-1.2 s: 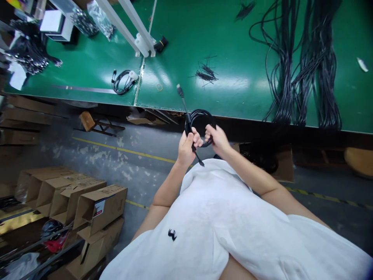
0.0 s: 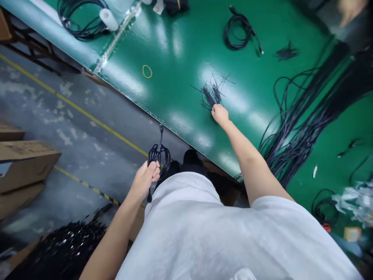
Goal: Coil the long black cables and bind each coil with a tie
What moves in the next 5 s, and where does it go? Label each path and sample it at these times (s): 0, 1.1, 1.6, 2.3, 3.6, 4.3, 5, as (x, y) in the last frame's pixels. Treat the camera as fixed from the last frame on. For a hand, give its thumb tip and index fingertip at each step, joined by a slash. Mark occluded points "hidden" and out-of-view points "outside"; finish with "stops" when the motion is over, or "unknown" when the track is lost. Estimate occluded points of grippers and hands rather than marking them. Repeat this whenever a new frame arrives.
black cable with plugs: (159, 161) (167, 143) (152, 171) (167, 153) (163, 145) (183, 143) (189, 138)
black twist tie: (213, 105) (166, 145) hidden hidden hidden hidden hidden
left hand: (156, 159)/(157, 165) (164, 150)/(169, 140) (162, 160)/(160, 159) (173, 155)/(172, 159) (172, 140)/(167, 132) (191, 168)/(191, 164) (183, 142)/(185, 130)
right hand: (213, 110)/(212, 111) (166, 155)/(168, 155) (158, 163)/(164, 158) (175, 155)/(181, 156) (166, 141)/(173, 137) (185, 129)/(188, 128) (188, 135)/(191, 134)

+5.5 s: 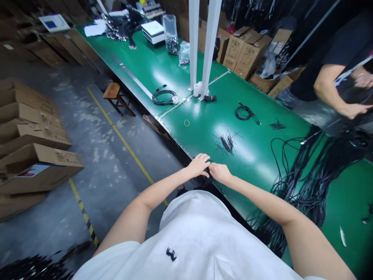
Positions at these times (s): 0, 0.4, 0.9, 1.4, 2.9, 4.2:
black cable with plugs: (204, 174) (215, 165) (222, 166) (202, 141) (199, 123) (199, 123)
left hand: (210, 176)/(210, 167) (217, 165)/(218, 167) (225, 162)/(218, 166) (196, 132)/(197, 135) (195, 145)/(197, 144) (198, 257)/(196, 260)
right hand: (211, 169)/(211, 170) (215, 162)/(214, 164) (224, 160)/(225, 153) (210, 137)/(208, 144) (228, 228)/(226, 225) outside

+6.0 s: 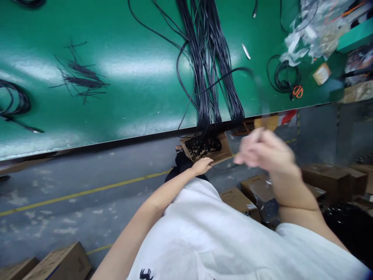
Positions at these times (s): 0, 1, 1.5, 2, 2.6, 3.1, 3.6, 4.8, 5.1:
black cable with plugs: (256, 87) (215, 136) (317, 167) (122, 172) (83, 230) (128, 234) (118, 240) (106, 269) (129, 254)
right hand: (245, 151)/(243, 155) (217, 139)/(222, 143) unknown

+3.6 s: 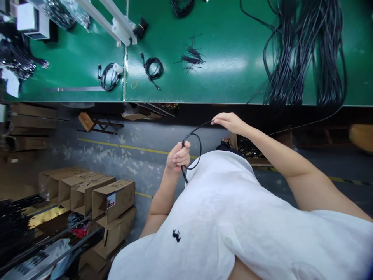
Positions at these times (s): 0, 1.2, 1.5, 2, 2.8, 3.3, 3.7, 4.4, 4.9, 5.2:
black cable with plugs: (192, 148) (190, 151) (199, 156) (184, 143) (168, 157) (178, 178) (170, 158) (179, 149) (208, 153) (171, 147)
left hand: (182, 140)/(186, 145) (194, 154)/(202, 152) (189, 159)/(197, 166) (192, 140)/(198, 140) (151, 144)/(162, 135) (169, 195)/(182, 201) (173, 155)/(176, 152) (157, 143)/(164, 138) (213, 160)/(218, 166) (149, 145)/(157, 142)
right hand: (214, 122)/(212, 126) (207, 161)/(209, 161) (218, 129)/(216, 132) (220, 160)/(222, 159) (250, 133)/(247, 137) (266, 99)/(263, 104) (232, 155)/(232, 156) (253, 123)/(252, 125) (222, 144)/(223, 147) (250, 130)/(251, 134)

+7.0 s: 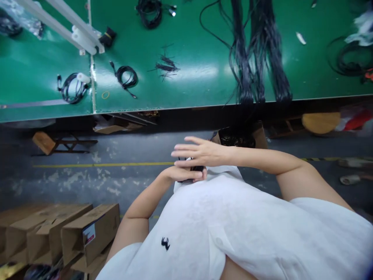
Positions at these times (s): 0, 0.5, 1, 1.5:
black cable with plugs: (192, 170) (193, 164) (180, 149) (155, 107)
right hand: (192, 160)/(185, 162) (185, 154)/(180, 156) (186, 143)/(183, 143) (155, 106)/(157, 110)

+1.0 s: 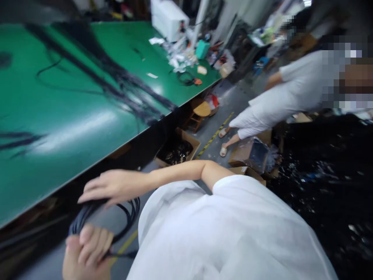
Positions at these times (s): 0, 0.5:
black cable with plugs: (106, 219) (8, 213)
left hand: (81, 224)/(94, 243) outside
right hand: (109, 207)/(105, 210) (13, 209)/(27, 208)

